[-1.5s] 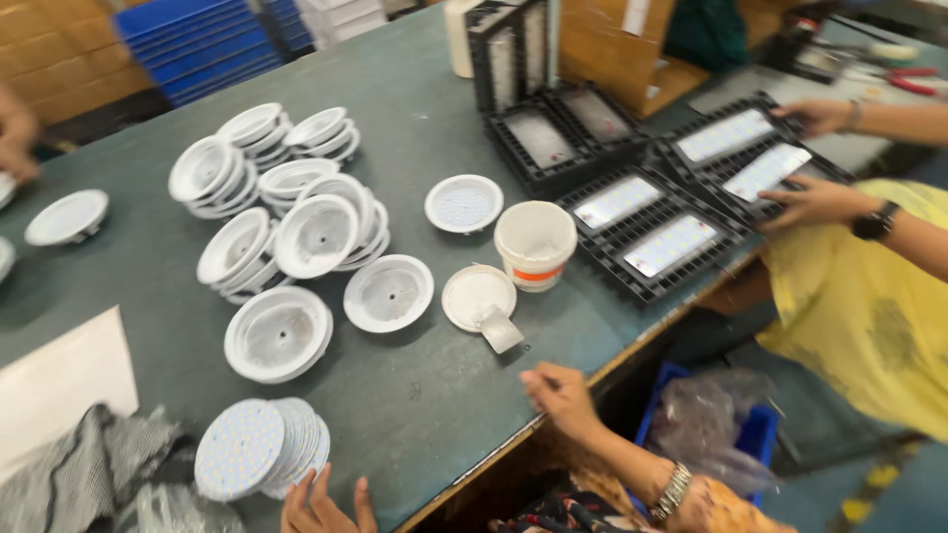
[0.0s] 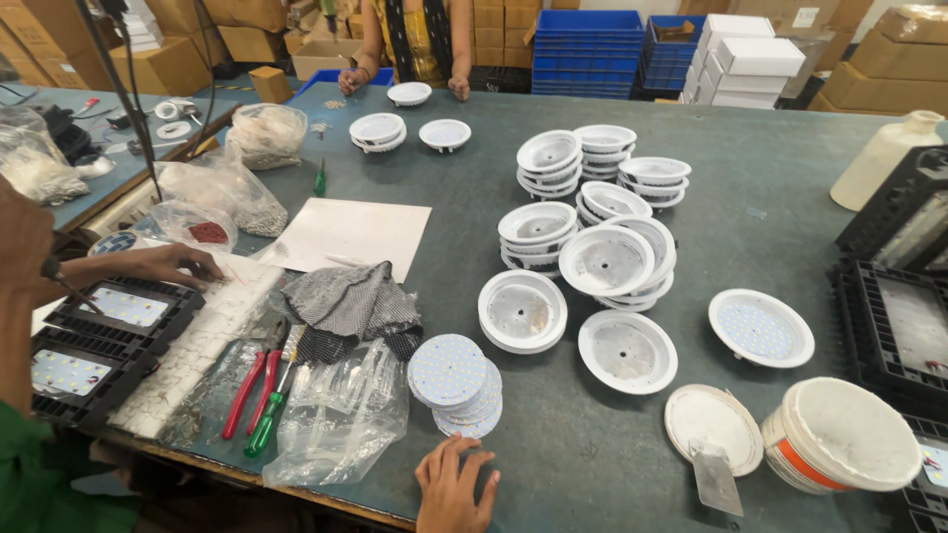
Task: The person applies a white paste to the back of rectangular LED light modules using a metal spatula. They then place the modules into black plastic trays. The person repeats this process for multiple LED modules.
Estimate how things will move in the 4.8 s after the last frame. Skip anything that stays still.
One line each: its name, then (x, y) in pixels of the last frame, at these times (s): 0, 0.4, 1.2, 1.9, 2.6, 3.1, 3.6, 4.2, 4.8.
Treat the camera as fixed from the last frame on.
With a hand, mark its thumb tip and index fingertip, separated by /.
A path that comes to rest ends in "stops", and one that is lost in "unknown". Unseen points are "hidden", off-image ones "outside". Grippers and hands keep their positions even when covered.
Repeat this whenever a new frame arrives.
black plastic tray with mounted LED board: outside outside outside outside (710, 492) (541, 495) (518, 494) (531, 462) (539, 457)
black plastic tray: outside outside outside outside outside outside outside (640, 506) (658, 509)
white rectangular LED module: outside outside outside outside outside outside outside (622, 495) (635, 498)
left hand: (495, 475)/(489, 454) (504, 460)/(497, 452) outside outside outside/(630, 511) outside/(492, 532) outside outside outside
right hand: (708, 494)/(700, 515) (741, 520)/(702, 520) outside outside outside outside outside outside outside

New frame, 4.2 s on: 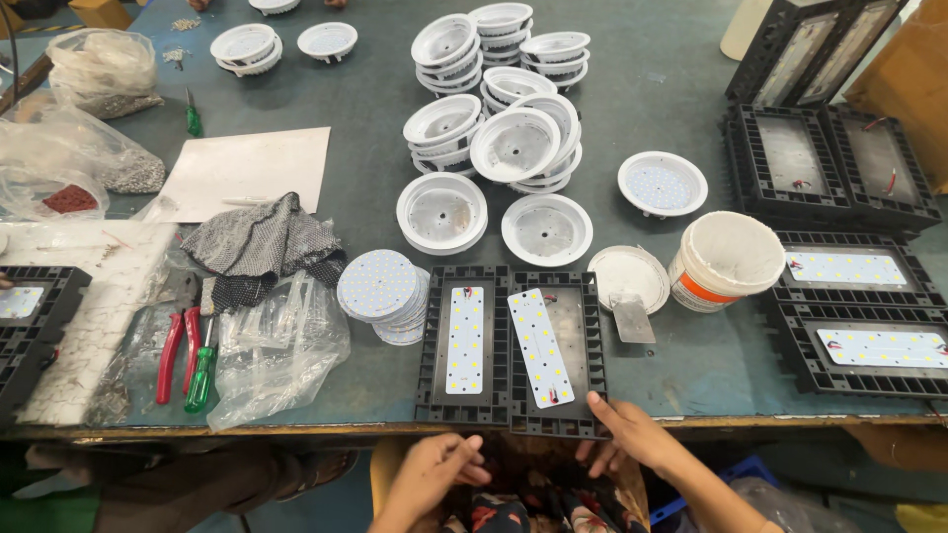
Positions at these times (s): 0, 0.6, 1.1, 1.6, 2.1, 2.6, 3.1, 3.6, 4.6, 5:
black plastic tray with mounted LED board: (465, 345) (471, 337) (477, 330) (465, 335) (450, 338) (437, 337) (433, 317) stops
black plastic tray: (555, 352) (566, 347) (566, 347) (560, 351) (546, 348) (550, 350) (547, 347) (551, 349) (521, 373) (514, 366)
white rectangular LED module: (541, 348) (548, 345) (548, 345) (548, 345) (529, 346) (532, 344) (530, 344) (535, 343) (505, 347) (502, 364)
metal spatula: (631, 318) (631, 318) (631, 318) (631, 318) (631, 318) (631, 318) (631, 318) (631, 318) (631, 318) (641, 291)
stack of round LED discs: (385, 295) (385, 295) (385, 295) (385, 295) (385, 295) (385, 295) (382, 283) (372, 252) (361, 250) (361, 250)
left hand: (477, 437)/(479, 459) (524, 438)/(535, 414) (523, 385)/(520, 369) (505, 405)/(479, 350) (415, 372)/(409, 351) (403, 352)/(394, 338) (401, 336)/(397, 333) (392, 299)/(385, 298) (536, 362)/(503, 304) (520, 381)/(485, 329)
right hand: (593, 393)/(581, 425) (608, 429)/(619, 381) (634, 421)/(631, 389) (608, 385)/(614, 365) (591, 387)/(600, 353) (584, 396)/(603, 368) (581, 396)/(602, 368) (585, 398)/(603, 367) (630, 351)/(632, 319) (650, 297)/(643, 290)

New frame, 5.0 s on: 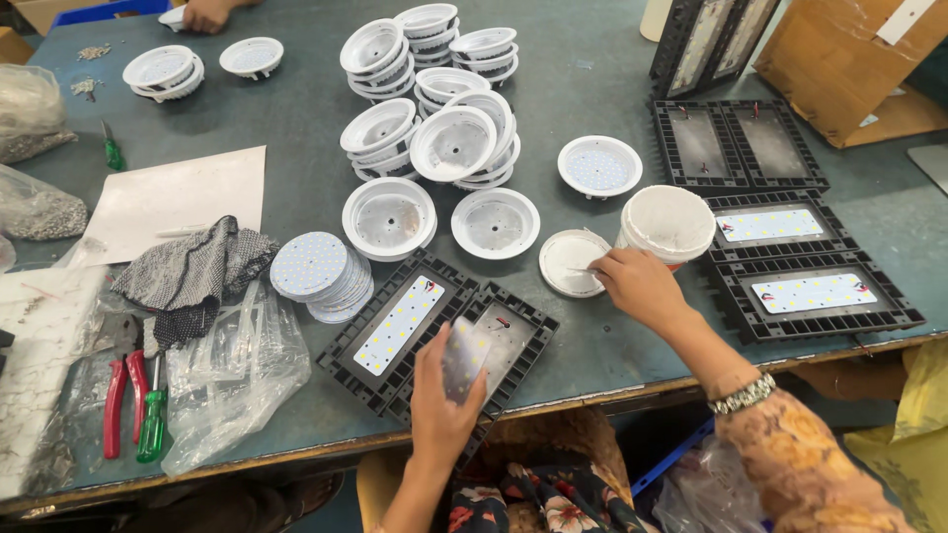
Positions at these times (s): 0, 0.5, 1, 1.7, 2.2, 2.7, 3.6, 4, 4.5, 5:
white rectangular LED module: (464, 360) (440, 380) (447, 374) (442, 360) (460, 344) stops
metal spatula: (595, 272) (586, 252) (538, 270) (579, 307) (600, 300) (597, 301) (585, 306) (582, 313) (581, 316) (593, 304)
left hand: (483, 374)/(443, 328) (463, 393)/(420, 348) (462, 395)/(420, 361) (436, 397)/(423, 347) (342, 354)/(346, 323) (341, 362)/(354, 344) (319, 221)/(306, 191) (283, 136)/(274, 114) (373, 215)/(372, 206) (448, 401)/(393, 355)
right hand: (602, 278)/(595, 271) (601, 255)/(599, 247) (556, 264)/(545, 260) (599, 311)/(590, 299) (611, 295)/(594, 287) (607, 291)/(587, 277) (594, 300)/(580, 282) (586, 305)/(569, 294) (588, 309)/(565, 298) (597, 302)/(565, 299)

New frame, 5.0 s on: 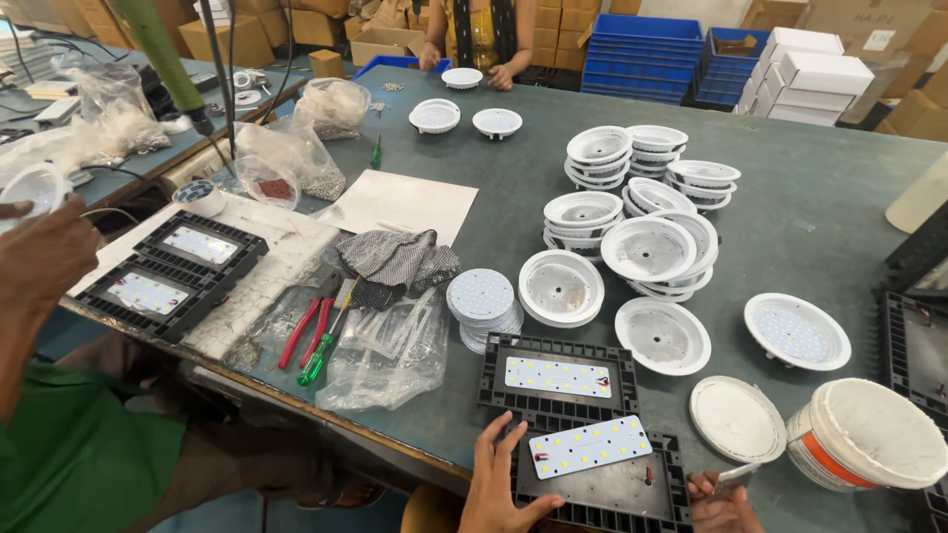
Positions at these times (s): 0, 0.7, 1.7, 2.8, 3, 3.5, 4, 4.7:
white rectangular LED module: (590, 446) (589, 445) (590, 437) (597, 445) (582, 431) (556, 421) (540, 416) (532, 421)
metal spatula: (735, 477) (728, 491) (716, 483) (721, 493) (717, 479) (722, 472) (693, 497) (921, 427)
left hand: (558, 502)/(518, 427) (552, 491)/(532, 433) (627, 501)/(617, 437) (604, 466)/(611, 417) (594, 450)/(585, 398) (561, 446)/(542, 400) (540, 437)/(528, 403) (532, 442)/(523, 407)
right hand: (745, 477)/(703, 456) (743, 488)/(731, 470) (731, 493)/(718, 464) (738, 485)/(724, 456) (734, 483)/(720, 452) (733, 481)/(714, 452) (720, 521)/(711, 507) (919, 428)/(913, 411)

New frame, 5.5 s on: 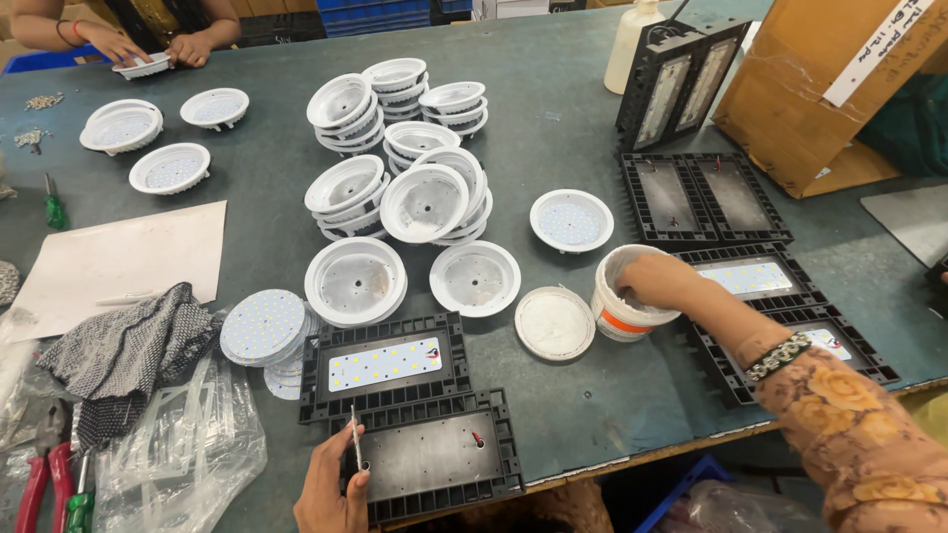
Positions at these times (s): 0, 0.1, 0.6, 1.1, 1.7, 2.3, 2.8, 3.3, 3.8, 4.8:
white rectangular LED module: (357, 443) (356, 442) (355, 438) (348, 435) (355, 431) (372, 441) (338, 451) stops
metal spatula: (625, 293) (629, 291) (685, 254) (702, 250) (684, 286) (688, 246) (463, 415) (420, 446) (416, 450) (379, 457)
left hand: (368, 464)/(351, 426) (366, 466)/(350, 427) (365, 460)/(349, 424) (360, 459)/(346, 423) (363, 456)/(350, 418) (382, 465)/(352, 411) (347, 480)/(343, 426) (343, 483)/(338, 427) (353, 483)/(338, 427) (351, 480)/(337, 425)
right hand: (630, 297)/(620, 291) (637, 300)/(629, 295) (701, 255)/(694, 246) (724, 250)/(720, 243) (705, 282)/(700, 277) (705, 257)/(701, 251) (494, 411)/(475, 401) (449, 445)/(420, 442) (457, 435)/(422, 443) (404, 462)/(393, 452)

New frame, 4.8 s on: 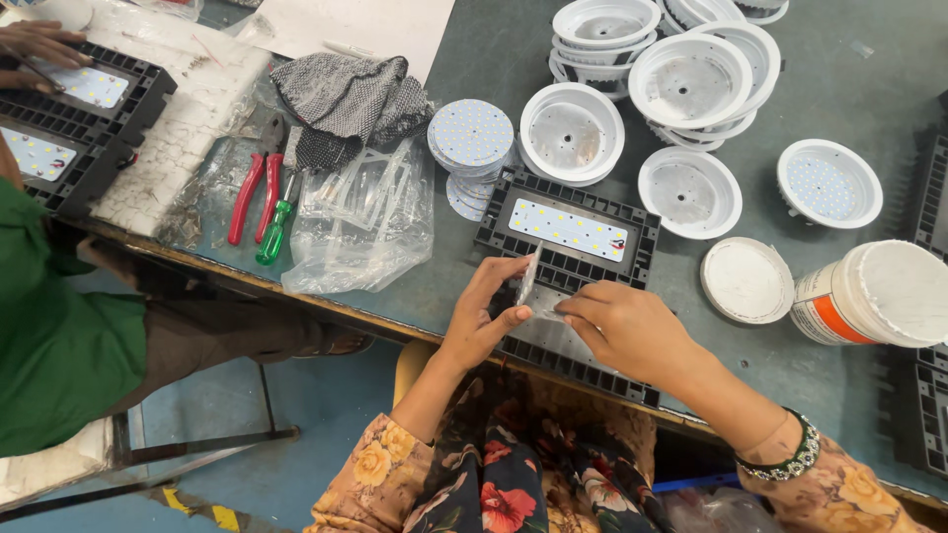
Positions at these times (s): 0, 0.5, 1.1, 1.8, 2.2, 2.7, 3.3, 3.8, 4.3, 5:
white rectangular LED module: (527, 280) (526, 281) (525, 278) (524, 282) (523, 281) (523, 281) (525, 278) (523, 275) (518, 276) (535, 303)
metal spatula: (550, 306) (551, 322) (549, 316) (545, 308) (546, 311) (538, 308) (578, 320) (616, 328) (637, 324) (651, 325)
left hand: (532, 312)/(529, 259) (528, 312)/(526, 261) (526, 311)/(525, 257) (529, 310)/(527, 258) (530, 309)/(526, 258) (530, 309)/(527, 259) (532, 305)/(530, 258) (531, 304)/(529, 257) (526, 307)/(525, 261) (542, 335)/(526, 282)
right hand: (572, 323)/(563, 310) (550, 365)/(542, 335) (576, 326)/(557, 319) (586, 325)/(554, 322) (589, 325)/(563, 321) (575, 324)/(550, 322) (617, 338)/(586, 333) (666, 347)/(626, 343) (649, 337)/(632, 320) (649, 326)/(650, 307)

